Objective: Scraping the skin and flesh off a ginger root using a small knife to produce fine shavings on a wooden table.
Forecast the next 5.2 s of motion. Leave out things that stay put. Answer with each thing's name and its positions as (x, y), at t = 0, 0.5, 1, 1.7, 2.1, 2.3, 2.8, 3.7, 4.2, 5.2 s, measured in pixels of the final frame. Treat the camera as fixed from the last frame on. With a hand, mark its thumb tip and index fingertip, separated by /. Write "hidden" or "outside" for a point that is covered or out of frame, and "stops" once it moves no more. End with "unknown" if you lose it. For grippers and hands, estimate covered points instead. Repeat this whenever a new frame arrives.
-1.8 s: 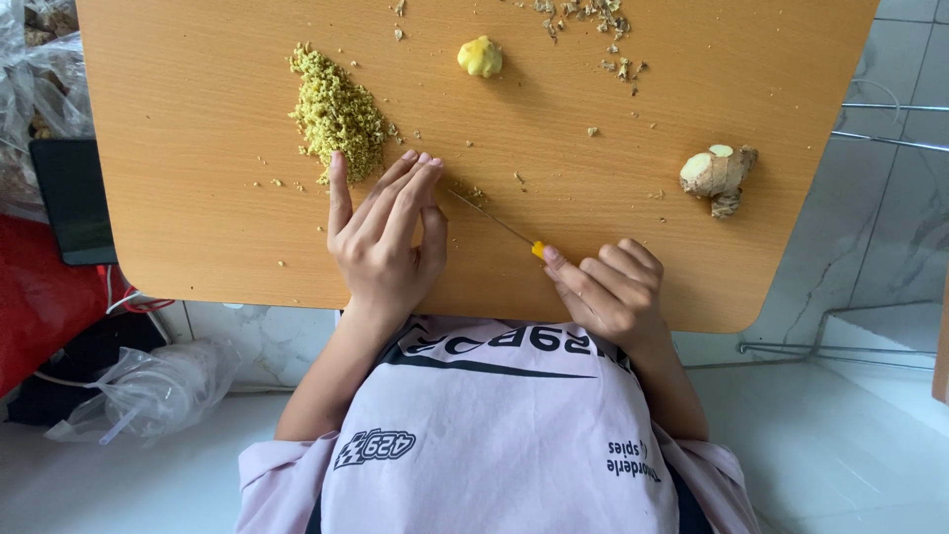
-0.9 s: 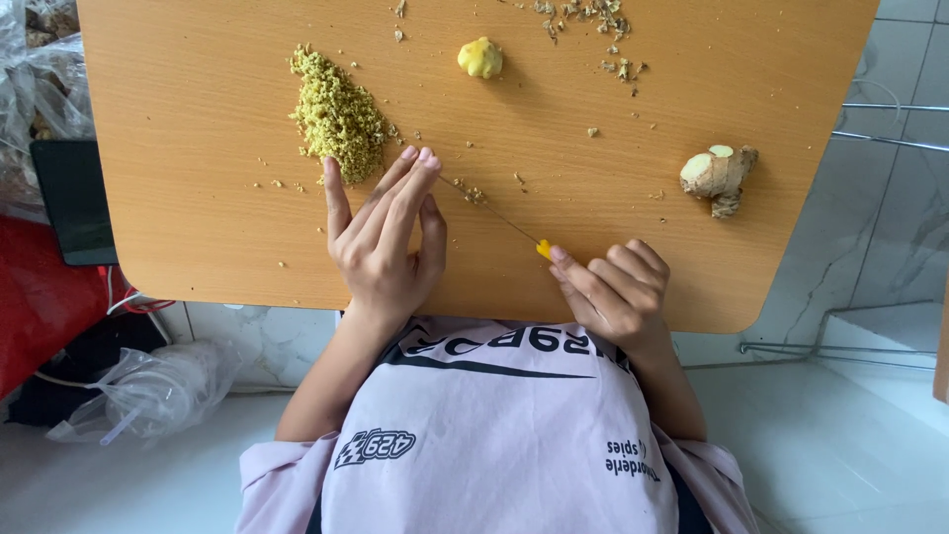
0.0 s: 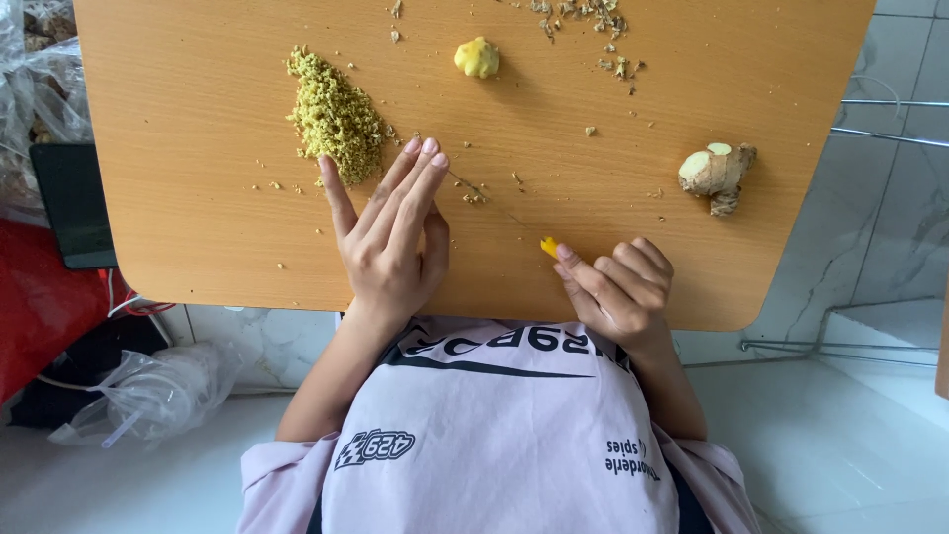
small knife with yellow handle: (534, 234) (526, 237) (525, 239) (528, 237) (527, 236) (531, 239) (532, 237) (535, 235) (533, 231) (587, 225)
left hand: (420, 204)/(446, 154) (420, 196)/(450, 178) (425, 203)/(449, 181) (427, 204)/(456, 171) (430, 206)/(453, 176) (428, 212)/(460, 180) (434, 207)/(462, 170) (427, 208)/(410, 148) (424, 207)/(417, 140) (477, 182)/(473, 192)
right hand: (562, 263)/(557, 248) (552, 257)/(544, 244) (550, 261)/(543, 249) (553, 260)/(551, 249) (554, 259)/(552, 253) (559, 266)/(558, 257) (559, 259)/(557, 255) (561, 260)/(563, 259) (557, 256)/(559, 252) (610, 263)/(622, 246)

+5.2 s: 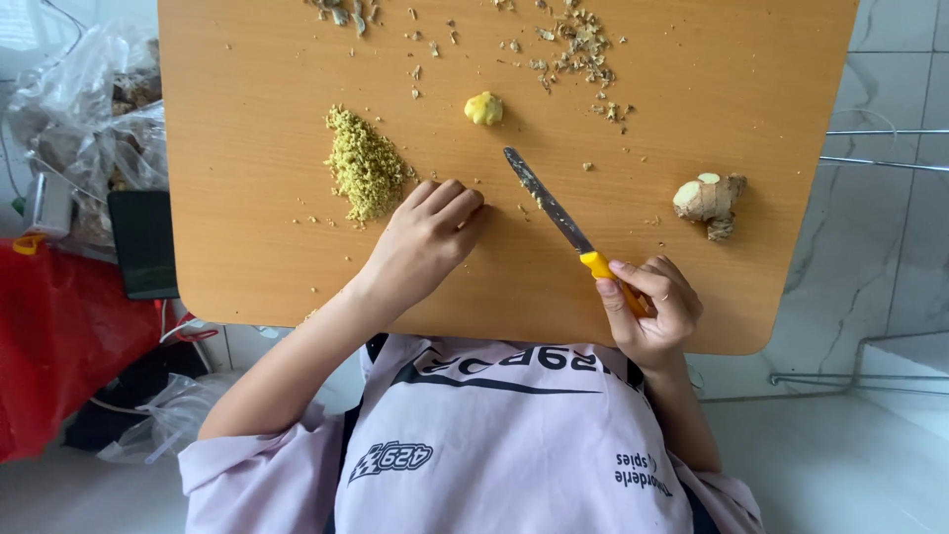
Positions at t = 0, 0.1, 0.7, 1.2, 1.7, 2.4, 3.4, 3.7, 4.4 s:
small knife with yellow handle: (580, 245) (579, 245) (559, 251) (525, 252) (503, 261) (516, 243) (705, 208) (788, 206) (747, 216)
left hand: (482, 209)/(478, 218) (477, 205)/(476, 217) (353, 196)/(370, 187) (497, 309)/(506, 240) (435, 258)/(376, 168) (414, 273)/(400, 246) (440, 200)/(455, 159) (585, 168)/(609, 162) (414, 222)/(424, 206)
right hand: (602, 278)/(612, 262) (602, 277)/(613, 262) (582, 277)/(582, 263) (551, 281)/(554, 261) (530, 288)/(529, 267) (543, 278)/(571, 266) (704, 253)/(726, 241) (761, 268)/(774, 264) (740, 272)/(756, 266)

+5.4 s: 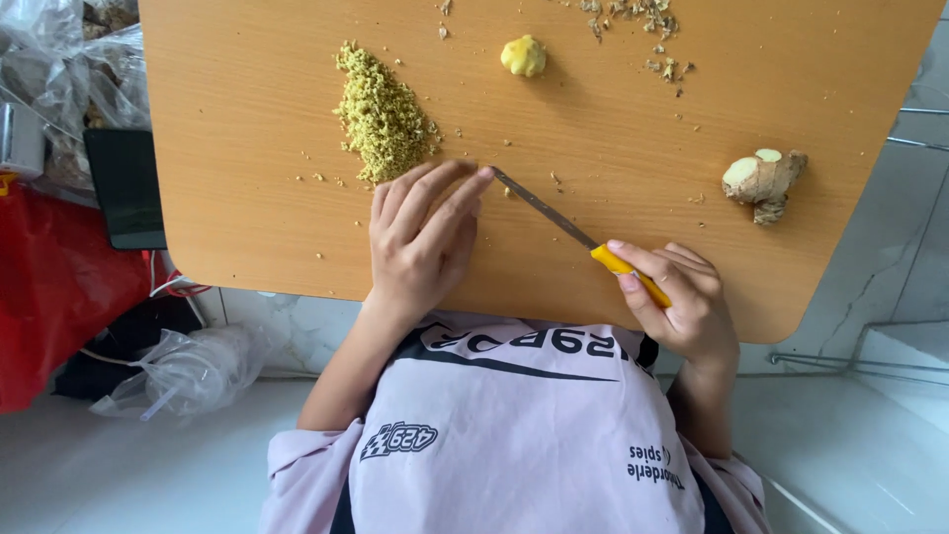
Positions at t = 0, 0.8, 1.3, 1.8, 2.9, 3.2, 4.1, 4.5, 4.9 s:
small knife with yellow handle: (584, 240) (569, 240) (572, 235) (573, 233) (577, 233) (569, 241) (602, 222) (593, 240) (587, 258)
left hand: (466, 198)/(487, 173) (475, 198)/(501, 167) (480, 200)/(498, 199) (479, 202)/(493, 200) (488, 198)/(493, 200) (496, 200)/(470, 207) (490, 199)/(506, 199) (495, 203)/(504, 200) (481, 208)/(479, 201)
right hand: (631, 272)/(614, 245) (599, 272)/(590, 258) (602, 268)/(595, 246) (604, 262)/(594, 245) (609, 265)/(601, 242) (603, 269)/(592, 247) (627, 265)/(631, 235) (622, 274)/(628, 251) (635, 275)/(639, 276)

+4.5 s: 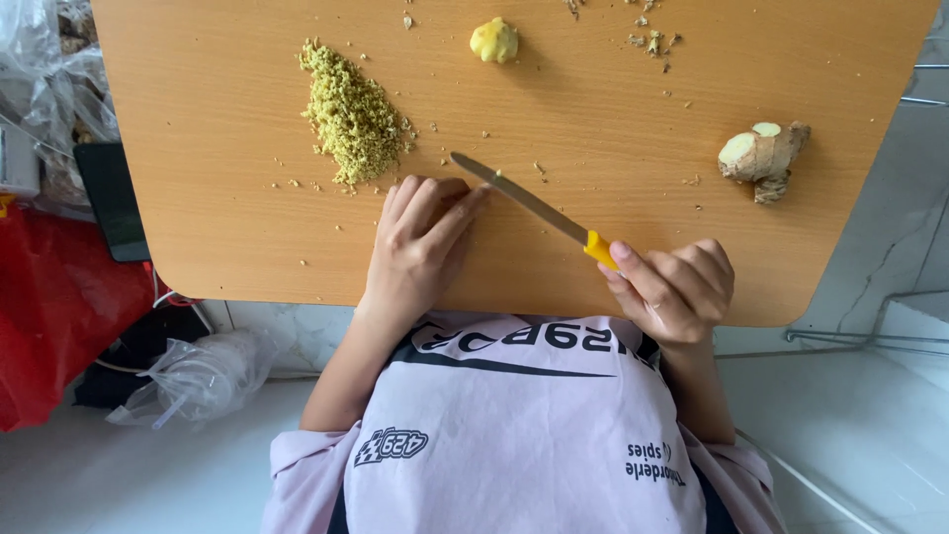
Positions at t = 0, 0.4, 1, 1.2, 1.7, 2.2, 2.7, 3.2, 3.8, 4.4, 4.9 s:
small knife with yellow handle: (578, 234) (574, 252) (573, 251) (570, 243) (581, 221) (569, 227) (562, 236) (561, 235) (561, 241) (562, 237) (553, 244)
left hand: (472, 202)/(482, 197) (459, 206)/(457, 199) (485, 202)/(486, 210) (482, 189)/(483, 197) (482, 197)/(475, 211) (481, 207)/(482, 202) (484, 201)/(479, 199) (482, 203)/(481, 202) (478, 202)/(479, 202) stops
right hand: (610, 268)/(615, 244) (626, 267)/(629, 269) (622, 274)/(620, 265) (616, 267)/(614, 265) (624, 257)/(622, 242) (608, 256)/(604, 231) (599, 263)/(590, 239) (601, 263)/(594, 248) (596, 266)/(590, 258) (597, 268)/(594, 253) (589, 274)/(584, 262)

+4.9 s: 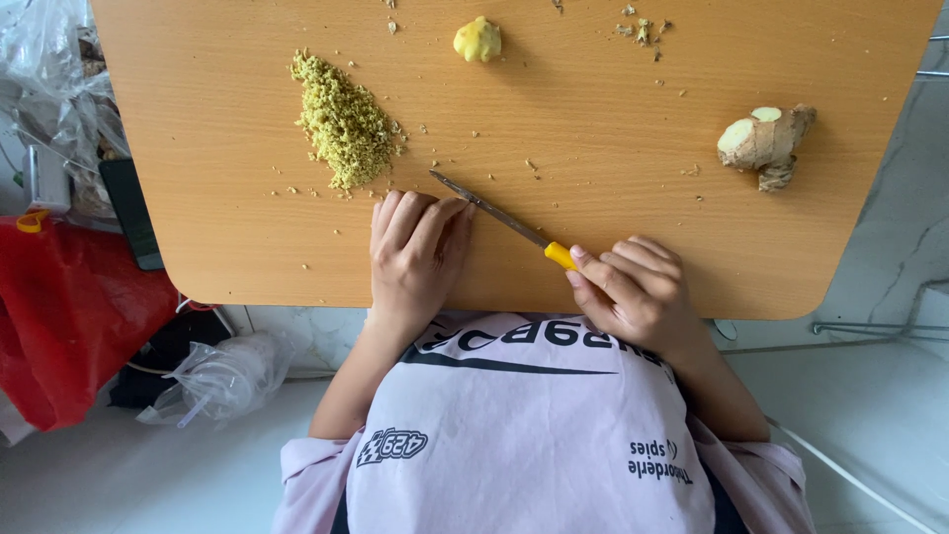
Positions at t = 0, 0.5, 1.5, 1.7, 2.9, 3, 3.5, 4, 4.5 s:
small knife with yellow handle: (540, 242) (534, 237) (573, 249) (596, 234) (732, 172) (761, 166) (589, 280) (558, 295) (557, 293)
peeled yellow ginger chunk: (477, 40) (477, 40) (477, 40) (477, 40) (492, 44) (480, 62) (525, 221) (535, 233) (534, 254)
left hand: (466, 203)/(461, 208) (466, 204)/(461, 209) (442, 221)/(436, 207) (459, 208)/(457, 182) (496, 47)/(493, 20) (498, 75)/(503, 30) (510, 241)/(532, 191) (533, 278)/(533, 208) (532, 299)/(539, 239)
right hand: (577, 271)/(572, 259) (580, 273)/(567, 262) (615, 290)/(619, 267) (632, 280)/(643, 252) (734, 258)/(725, 219) (744, 256)/(736, 211) (580, 320)/(584, 279) (566, 316)/(548, 233) (563, 311)/(550, 257)

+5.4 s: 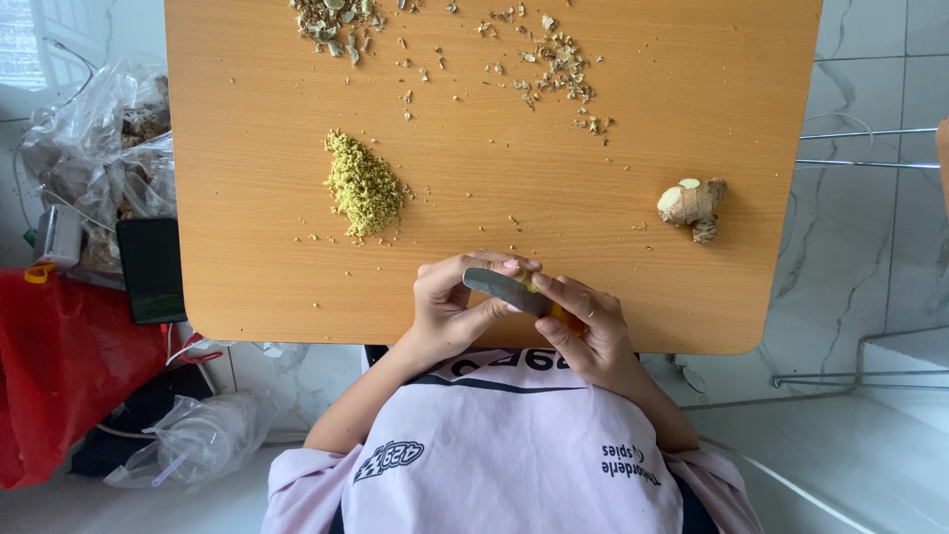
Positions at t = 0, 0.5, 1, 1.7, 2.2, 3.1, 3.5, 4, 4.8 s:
small knife with yellow handle: (537, 304) (534, 307) (531, 313) (537, 320) (529, 325) (530, 326) (528, 333) (554, 317) (553, 319)
peeled yellow ginger chunk: (523, 279) (516, 285) (519, 292) (525, 293) (518, 298) (515, 301) (513, 306) (538, 291) (534, 293)
left hand: (531, 297)/(523, 260) (527, 303)/(511, 295) (517, 295)/(511, 310) (533, 318)/(500, 280) (521, 318)/(512, 286) (519, 328)/(471, 284) (518, 326)/(460, 279) (547, 337)/(523, 287) (535, 322)/(529, 274)
right hand: (543, 318)/(534, 279) (542, 320)/(532, 278) (540, 328)/(523, 282) (546, 339)/(535, 297) (542, 336)/(531, 304) (541, 341)/(531, 306) (539, 342)/(529, 309) (562, 334)/(549, 291) (565, 334)/(548, 294)

